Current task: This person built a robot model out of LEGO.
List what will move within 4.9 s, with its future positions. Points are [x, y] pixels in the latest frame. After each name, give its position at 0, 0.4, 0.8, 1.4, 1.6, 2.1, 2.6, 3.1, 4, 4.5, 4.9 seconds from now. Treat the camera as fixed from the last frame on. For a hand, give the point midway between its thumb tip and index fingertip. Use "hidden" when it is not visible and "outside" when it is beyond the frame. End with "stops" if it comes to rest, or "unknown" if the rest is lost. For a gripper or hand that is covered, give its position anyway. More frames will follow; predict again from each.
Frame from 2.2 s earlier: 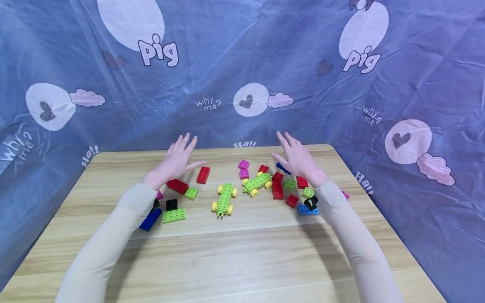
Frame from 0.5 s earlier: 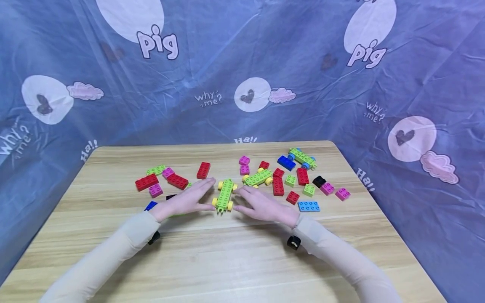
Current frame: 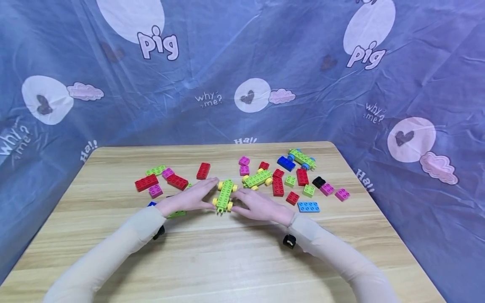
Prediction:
lime green car base with yellow wheels: [225, 194] [225, 195] [225, 195] [225, 196] [225, 197] [227, 199] [228, 201] [229, 202] [226, 203] stops
right hand: [234, 205] [234, 207] [234, 208] [235, 210] [235, 210] [239, 209] [243, 209] [244, 208] [245, 207] [243, 208] [244, 205]

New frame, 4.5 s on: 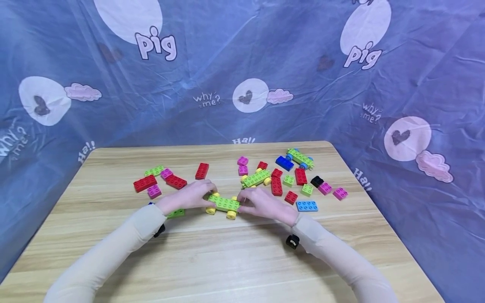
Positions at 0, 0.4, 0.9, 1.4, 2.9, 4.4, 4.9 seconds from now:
left hand: [220, 202] [218, 204] [213, 206] [219, 215] [226, 222] [226, 219] [222, 201]

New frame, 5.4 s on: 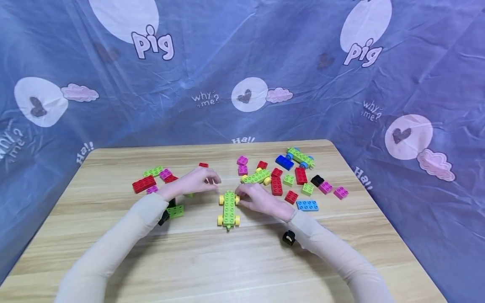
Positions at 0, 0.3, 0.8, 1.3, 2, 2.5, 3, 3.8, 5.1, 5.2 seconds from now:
pink square brick: [242, 160] [242, 160] [242, 160] [243, 161] [233, 166] [233, 166] [231, 166] [222, 171] [225, 194] [226, 195]
left hand: [223, 187] [228, 175] [240, 164] [244, 163] [234, 168] [236, 168] [234, 169] [226, 172] [228, 195] [229, 196]

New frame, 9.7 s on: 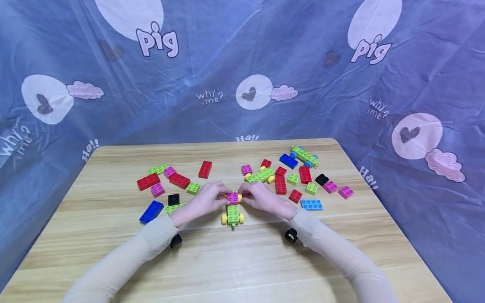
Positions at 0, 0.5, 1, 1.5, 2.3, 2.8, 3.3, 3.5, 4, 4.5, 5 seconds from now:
lime green flat rectangular plate: [177, 209] [177, 209] [177, 209] [177, 209] [177, 209] [177, 209] [177, 209] [177, 209] [177, 209] [179, 207] [186, 206]
left hand: [235, 199] [235, 199] [234, 200] [234, 199] [234, 199] [234, 198] [234, 198] [227, 196] [200, 204] [193, 209] [200, 209]

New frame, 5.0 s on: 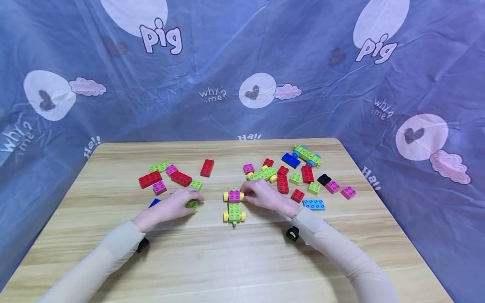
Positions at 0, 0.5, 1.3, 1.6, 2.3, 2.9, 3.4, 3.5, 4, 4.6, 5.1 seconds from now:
lime green flat rectangular plate: [189, 205] [190, 205] [200, 210] [201, 209] [201, 211] [202, 211] [206, 205] [209, 203] [220, 196] [233, 199] [235, 199]
left hand: [203, 208] [201, 208] [211, 207] [209, 211] [206, 212] [206, 212] [212, 206] [214, 205] [225, 198] [238, 200] [240, 200]

